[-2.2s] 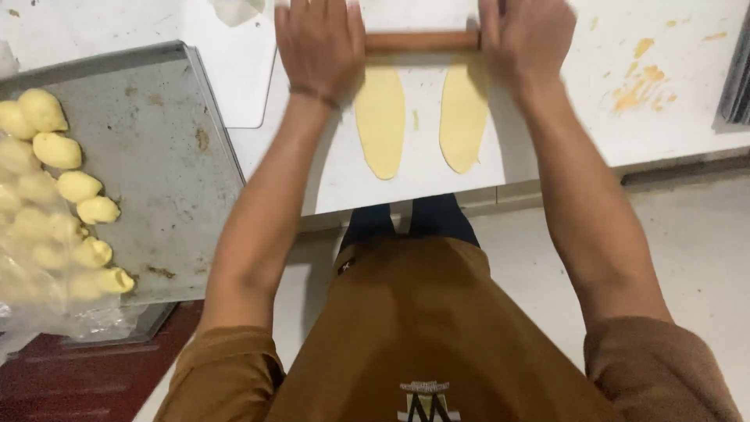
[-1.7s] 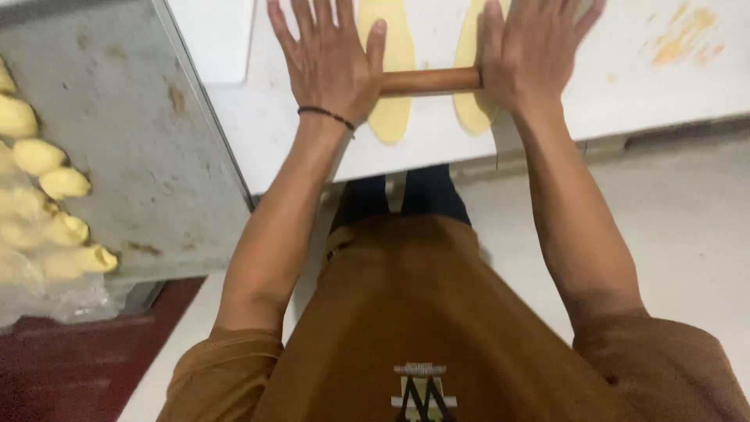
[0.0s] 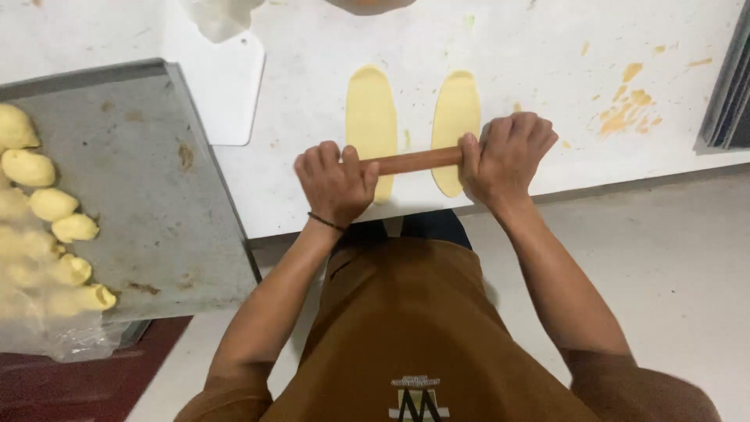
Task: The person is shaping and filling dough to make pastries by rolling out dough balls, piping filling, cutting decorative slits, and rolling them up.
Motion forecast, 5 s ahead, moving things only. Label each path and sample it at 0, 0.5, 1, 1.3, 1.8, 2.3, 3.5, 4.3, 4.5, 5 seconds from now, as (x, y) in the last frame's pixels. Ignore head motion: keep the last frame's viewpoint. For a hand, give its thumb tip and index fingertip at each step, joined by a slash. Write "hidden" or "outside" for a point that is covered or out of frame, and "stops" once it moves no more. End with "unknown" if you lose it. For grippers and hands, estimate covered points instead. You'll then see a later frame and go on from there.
wooden rolling pin: (416, 161) (420, 91) (425, 19) hidden hidden hidden hidden hidden hidden (423, 19)
flattened yellow dough piece: (370, 131) (370, 131) (365, 137) (373, 137) (367, 204) (360, 189) (361, 138) stops
left hand: (369, 161)/(347, 158) (356, 70)/(330, 67) (330, 32)/(319, 16) (354, 98)/(351, 58) (368, 190)/(371, 187) (351, 180)/(357, 161) (358, 200)/(358, 187) (369, 237)/(378, 214) (378, 193)/(394, 175) (437, 104)/(451, 74)
right hand: (479, 135)/(494, 141) (484, 50)/(519, 12) (362, 102)/(372, 53) (376, 109)/(387, 91) (394, 193)/(384, 173) (395, 176)/(383, 166) (384, 197)/(384, 192) (374, 240)/(370, 215) (469, 132)/(477, 122) (472, 100)/(470, 107)

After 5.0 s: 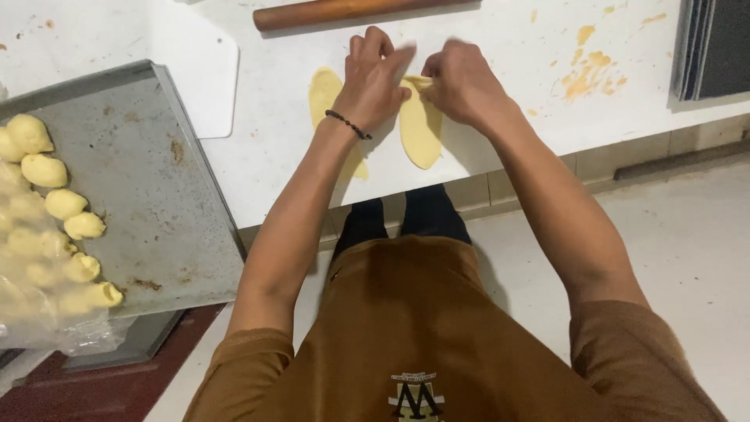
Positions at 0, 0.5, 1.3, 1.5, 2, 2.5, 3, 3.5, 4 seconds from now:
flattened yellow dough piece: (421, 122) (425, 154) (400, 120) (402, 121) (403, 122) (402, 128) (400, 124) (398, 130) (398, 130)
left hand: (401, 90)/(409, 60) (414, 153)/(420, 143) (400, 169)/(400, 169) (398, 178)/(401, 170) (415, 209)/(422, 179) (403, 213)/(408, 186) (424, 216)/(429, 190) (402, 213)/(396, 165) (402, 227)/(405, 190)
right hand: (431, 83)/(431, 90) (442, 149)/(437, 144) (420, 163)/(421, 166) (422, 176)/(419, 167) (410, 211)/(409, 185) (418, 216)/(422, 182) (425, 211)/(421, 180) (423, 200)/(415, 158) (413, 223)/(416, 184)

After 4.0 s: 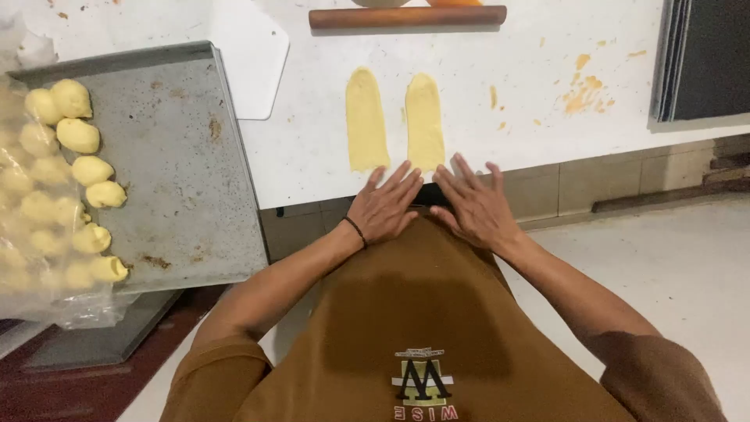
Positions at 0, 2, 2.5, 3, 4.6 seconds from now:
piping bag of orange filling: (451, 2) outside (456, 153) (438, 129) (355, 119)
left hand: (417, 215)/(422, 181) (548, 14)/outside (583, 237)/(602, 253) (529, 194)/(516, 191) (453, 182)/(457, 209)
right hand: (430, 210)/(434, 175) (454, 28)/outside (458, 100)/(456, 97) (459, 101)/(436, 110) (399, 74)/(376, 96)

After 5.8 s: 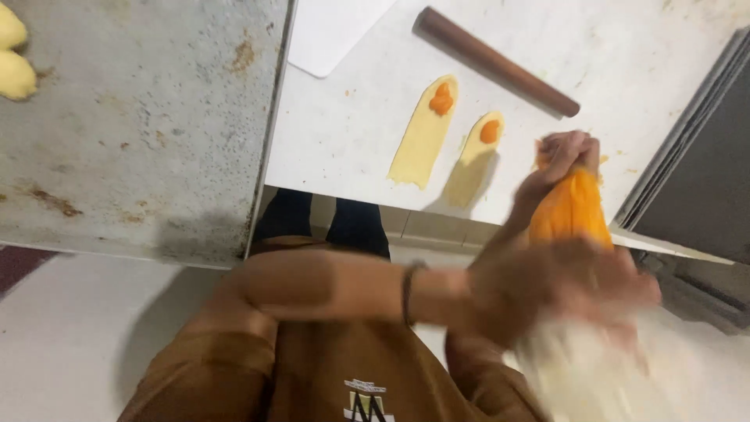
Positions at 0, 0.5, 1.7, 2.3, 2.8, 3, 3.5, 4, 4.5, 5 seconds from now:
wooden rolling pin: (497, 62) (491, 55) (554, 72) stops
flattened yellow dough piece: (423, 132) (423, 132) (450, 153) (450, 165) (461, 167) (468, 166) (462, 169) (563, 208) stops
piping bag of orange filling: (571, 217) outside stops
right hand: (562, 145)/(558, 145) (540, 48)/(566, 11) (456, 123)/(449, 123) (459, 127)/(447, 123) (434, 144)/(436, 144) (424, 157)/(428, 144) (427, 131)/(432, 116) (494, 143)/(488, 132) (494, 136)/(484, 128) (517, 111)/(508, 109)

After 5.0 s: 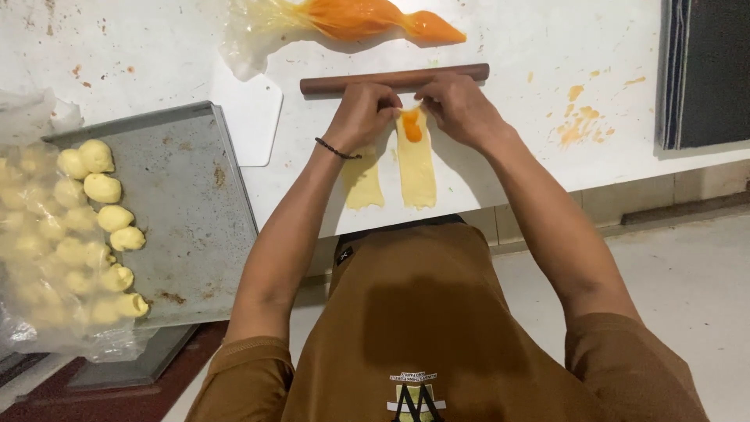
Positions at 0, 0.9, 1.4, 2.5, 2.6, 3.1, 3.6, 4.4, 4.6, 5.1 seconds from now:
flattened yellow dough piece: (415, 157) (413, 174) (415, 176) (417, 172) stops
white plastic dough scraper: (248, 115) (248, 115) (248, 115) (248, 115) (248, 115) (248, 115) (285, 133) (308, 204) (325, 213) (335, 184)
left hand: (397, 111)/(401, 112) (397, 153)/(401, 148) (405, 159)/(402, 165) (403, 152)/(401, 150) (400, 169)/(401, 157) (366, 176)/(349, 143) (313, 162)/(285, 105) (312, 223)/(304, 207) (332, 236)/(322, 222) (338, 211)/(333, 201)
right hand: (426, 102)/(420, 104) (437, 144)/(433, 143) (426, 166)/(428, 164) (431, 150)/(433, 143) (435, 168)/(433, 149) (446, 200)/(446, 170) (434, 252)/(434, 237) (362, 281)/(355, 232) (335, 293)/(320, 229) (339, 277)/(339, 205)

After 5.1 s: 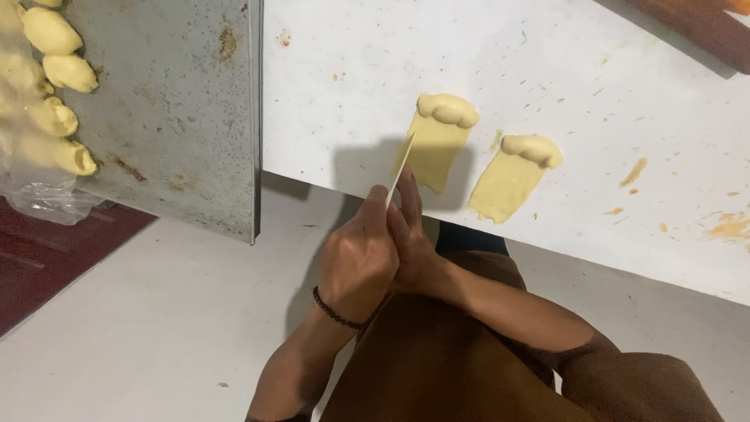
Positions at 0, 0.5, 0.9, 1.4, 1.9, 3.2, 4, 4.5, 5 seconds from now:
white plastic dough scraper: (398, 173) (395, 185) (411, 193) (431, 184) (426, 222) (496, 213) (481, 257) (311, 69) (328, 87)
left hand: (385, 214)/(383, 190) (393, 220)/(383, 202) (402, 222)/(399, 210) (428, 216)/(423, 212) (424, 266)/(414, 249) (503, 261)/(497, 250) (483, 291)/(478, 286) (314, 115)/(322, 96) (474, 185)/(469, 183)
right hand: (347, 273)/(388, 201) (359, 283)/(381, 212) (371, 276)/(385, 215) (397, 257)/(401, 221) (394, 304)/(414, 259) (477, 250)/(490, 243) (462, 330)/(468, 290) (567, 182)/(573, 173) (541, 171)/(556, 162)

